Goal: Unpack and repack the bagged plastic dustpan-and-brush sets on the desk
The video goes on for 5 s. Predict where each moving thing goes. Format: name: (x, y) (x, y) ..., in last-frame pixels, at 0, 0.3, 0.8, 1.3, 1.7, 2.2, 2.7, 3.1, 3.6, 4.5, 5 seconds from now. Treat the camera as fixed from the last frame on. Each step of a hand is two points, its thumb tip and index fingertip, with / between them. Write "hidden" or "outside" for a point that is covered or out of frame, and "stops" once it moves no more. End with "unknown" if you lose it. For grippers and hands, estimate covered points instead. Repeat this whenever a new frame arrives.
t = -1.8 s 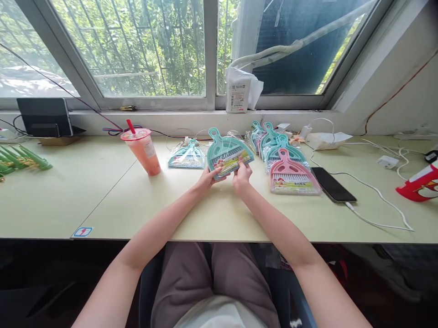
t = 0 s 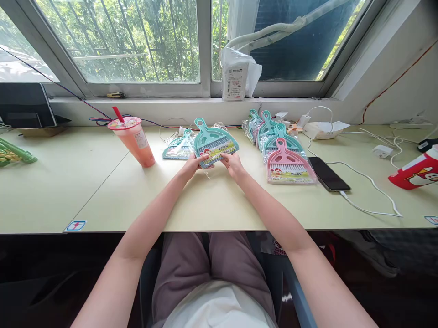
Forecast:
bagged teal dustpan-and-brush set: (214, 144) (214, 144) (215, 143) (215, 143) (215, 142) (214, 142) (202, 142) (205, 148) (209, 150) (213, 148) (213, 142)
left hand: (211, 155)/(210, 152) (211, 154)/(211, 151) (214, 157)/(213, 153) (215, 159)/(213, 154) (214, 158)/(211, 153) (213, 158)/(210, 153) (195, 155)/(193, 151) (200, 159)/(195, 157) (206, 162)/(200, 162) (207, 153)/(203, 152) (203, 150)/(201, 147)
right hand: (221, 154)/(225, 150) (222, 154)/(226, 149) (222, 155)/(225, 149) (222, 156)/(226, 150) (224, 153)/(226, 149) (223, 152)/(225, 150) (229, 151)/(221, 145) (229, 146)/(227, 149) (231, 145)/(230, 149) (227, 150)/(229, 149) (230, 146)/(229, 144)

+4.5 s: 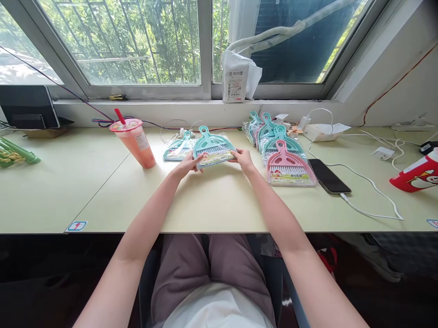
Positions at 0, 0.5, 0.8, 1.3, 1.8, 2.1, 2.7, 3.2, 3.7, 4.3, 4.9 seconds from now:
bagged teal dustpan-and-brush set: (213, 149) (213, 144) (210, 143) (212, 143) (203, 147) (183, 147) (180, 148) (180, 144) stops
left hand: (207, 155)/(203, 154) (203, 152)/(201, 149) (201, 152)/(196, 151) (209, 155)/(196, 151) (195, 152)/(189, 149) (176, 153)/(171, 153) (171, 153)/(165, 150) (174, 151)/(164, 146) (180, 154)/(184, 151) (171, 155)/(174, 150) (175, 155)/(176, 151)
right hand: (227, 152)/(229, 151) (230, 148)/(229, 146) (228, 146)/(227, 148) (222, 154)/(225, 151) (220, 159)/(218, 159) (201, 159)/(201, 159) (195, 155)/(198, 151) (187, 156)/(179, 151) (189, 161)/(183, 155) (191, 162)/(187, 156) (190, 161)/(186, 151)

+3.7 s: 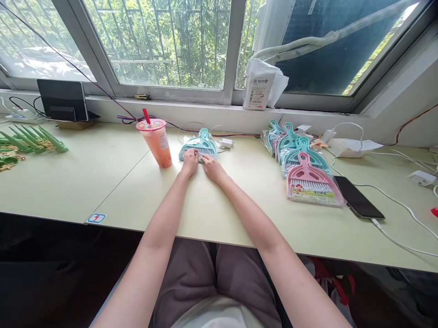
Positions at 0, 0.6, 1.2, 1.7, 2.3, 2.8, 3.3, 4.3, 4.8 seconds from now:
pink dustpan: (311, 181) (311, 181) (311, 181) (311, 181) (311, 181) (309, 180) (300, 168) (232, 146) (229, 158)
pink hand brush with white bristles: (310, 180) (310, 180) (310, 180) (310, 180) (310, 180) (308, 179) (299, 167) (232, 145) (229, 158)
colorful paper label card: (313, 193) (313, 193) (313, 193) (313, 193) (313, 193) (311, 194) (300, 183) (237, 157) (239, 164)
clear plastic bag: (312, 185) (312, 185) (312, 185) (312, 185) (312, 185) (310, 185) (301, 173) (234, 146) (225, 148)
left hand: (197, 156)/(201, 153) (188, 156)/(191, 151) (192, 156)/(192, 152) (186, 149)/(186, 143) (198, 157)/(203, 157) (199, 158)/(202, 150) (206, 145)/(208, 142) (225, 158)/(220, 146) (204, 148)/(209, 146)
right hand: (205, 163)/(199, 157) (207, 165)/(203, 158) (206, 164)/(203, 153) (244, 159)/(237, 148) (343, 190)/(339, 185) (323, 187)/(329, 188) (311, 171)/(315, 169) (242, 159)/(242, 162) (240, 162)/(245, 160)

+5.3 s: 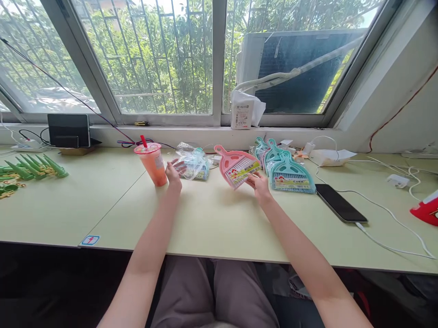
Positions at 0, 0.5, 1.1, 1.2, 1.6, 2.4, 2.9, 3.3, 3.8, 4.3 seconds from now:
pink dustpan: (237, 167) (239, 169) (237, 172) (237, 171) (237, 172) (235, 166) (219, 167) (222, 170) (224, 174) (225, 187)
pink hand brush with white bristles: (237, 166) (239, 169) (237, 171) (237, 170) (237, 171) (234, 165) (218, 168) (221, 171) (226, 176) (236, 182)
colorful paper label card: (244, 171) (246, 174) (245, 176) (245, 175) (244, 175) (243, 171) (245, 174) (250, 181) hidden hidden
clear plastic bag: (191, 159) (192, 167) (194, 171) (192, 173) (189, 181) (184, 181) stops
left hand: (168, 162)/(178, 159) (181, 163)/(184, 167) (200, 168)/(196, 168) (206, 175)/(201, 173) (199, 177)/(199, 170) (209, 162)/(211, 165) (206, 162)/(210, 164) (209, 163)/(212, 171) (219, 168)/(220, 172) (229, 173)/(231, 175)
right hand: (245, 174)/(249, 173) (249, 176)/(252, 173) (247, 177)/(251, 175) (247, 177)/(251, 175) (247, 177)/(251, 174) (244, 174)/(248, 172) (244, 175)/(244, 177) (253, 180)/(251, 175) (238, 174)/(237, 168) (235, 173)/(239, 178)

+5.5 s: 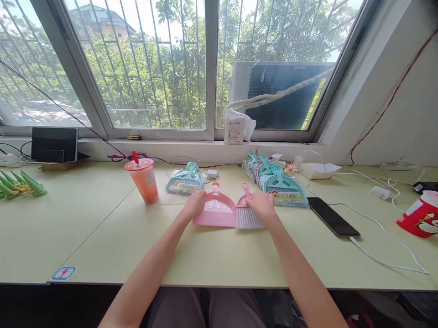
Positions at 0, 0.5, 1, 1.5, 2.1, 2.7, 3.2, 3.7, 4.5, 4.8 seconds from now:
pink dustpan: hidden (217, 209) (219, 209) (218, 209) (211, 189) (226, 205) (227, 206) (227, 214) (230, 206) (229, 207)
pink hand brush with white bristles: (248, 210) (248, 211) (260, 212) (249, 210) (247, 205) (226, 205) (226, 207) (227, 214) (230, 207) (230, 208)
right hand: (250, 199)/(252, 202) (248, 197)/(253, 200) (239, 194)/(238, 196) (257, 195)/(251, 190) (250, 192)/(246, 190) (232, 191)/(231, 189) (230, 192)/(230, 182) (226, 198)/(228, 202) (273, 321)/(250, 291) unknown

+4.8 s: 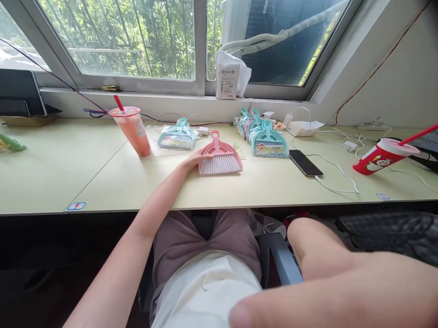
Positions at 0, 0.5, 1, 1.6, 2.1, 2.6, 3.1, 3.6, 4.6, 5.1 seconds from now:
pink dustpan: (219, 157) (216, 151) (207, 141) (211, 143) (206, 140) (205, 141) (201, 139) (203, 140) (205, 141) (208, 141)
pink hand brush with white bristles: (219, 158) (215, 152) (208, 143) (211, 145) (207, 142) (206, 143) (202, 140) (203, 142) (205, 140) (208, 141)
colorful paper label card: (239, 152) (239, 152) (239, 152) (234, 152) (234, 158) (230, 156) (230, 145) (223, 144) (213, 148) (215, 151)
left hand: (215, 157)/(218, 146) (212, 152)/(212, 144) (204, 143)/(198, 137) (206, 144)/(201, 137) (203, 143)/(194, 138) (202, 143)/(193, 138) (200, 143)/(191, 139) (202, 143)/(192, 139) (201, 143)/(193, 138) (209, 150)/(199, 139)

